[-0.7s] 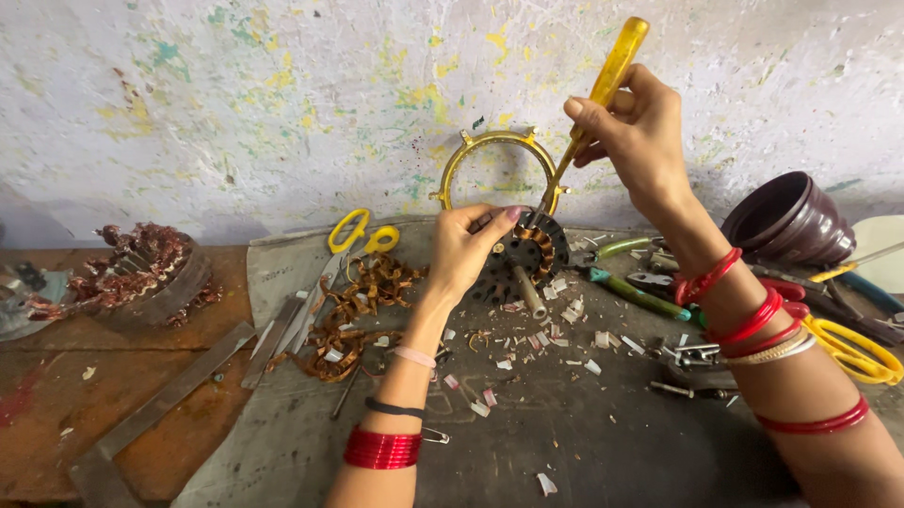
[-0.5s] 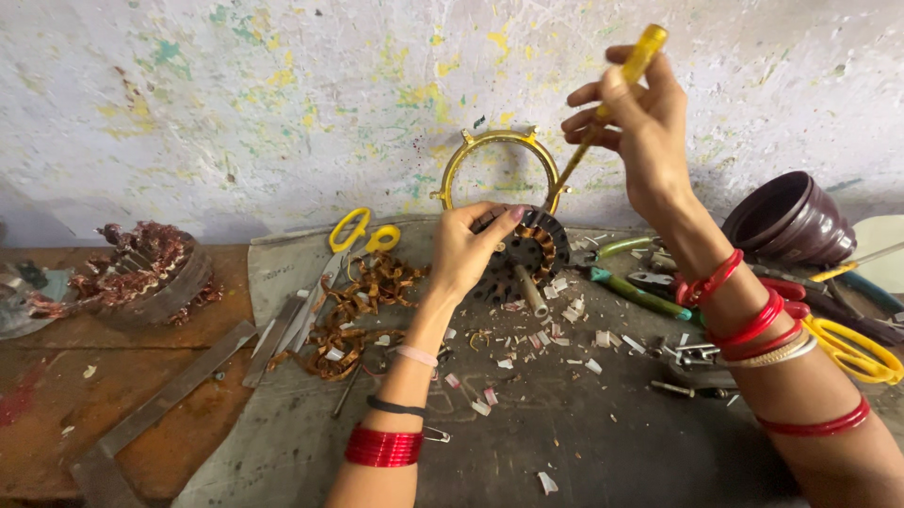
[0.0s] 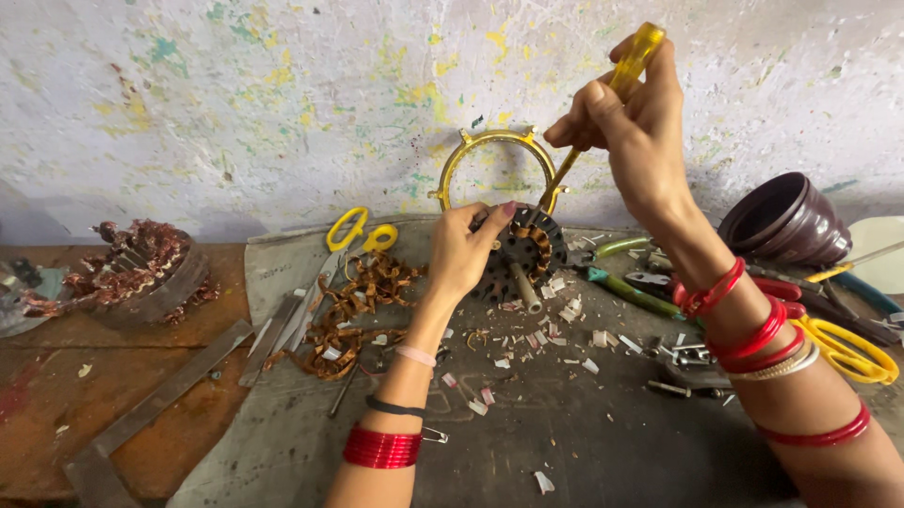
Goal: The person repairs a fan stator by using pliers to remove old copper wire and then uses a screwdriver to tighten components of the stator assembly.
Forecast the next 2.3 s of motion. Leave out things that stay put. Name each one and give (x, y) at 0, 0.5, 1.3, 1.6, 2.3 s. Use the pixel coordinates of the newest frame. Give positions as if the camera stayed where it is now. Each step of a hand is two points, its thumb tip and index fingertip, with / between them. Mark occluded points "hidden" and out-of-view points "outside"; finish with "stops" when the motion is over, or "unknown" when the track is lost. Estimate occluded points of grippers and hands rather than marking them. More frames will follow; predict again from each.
yellow-handled screwdriver: (596, 120) (574, 133) (581, 136) (575, 132) (574, 139)
black fan stator with copper windings: (516, 257) (499, 248) (514, 261) stops
left hand: (512, 207)/(500, 234) (482, 196)/(476, 235) (511, 216)/(506, 233) (511, 211)/(505, 229) (509, 213)/(507, 218)
right hand: (600, 81)/(614, 53) (559, 115)/(579, 91) (584, 92)/(598, 70) (568, 103)/(584, 81) (578, 95)/(587, 78)

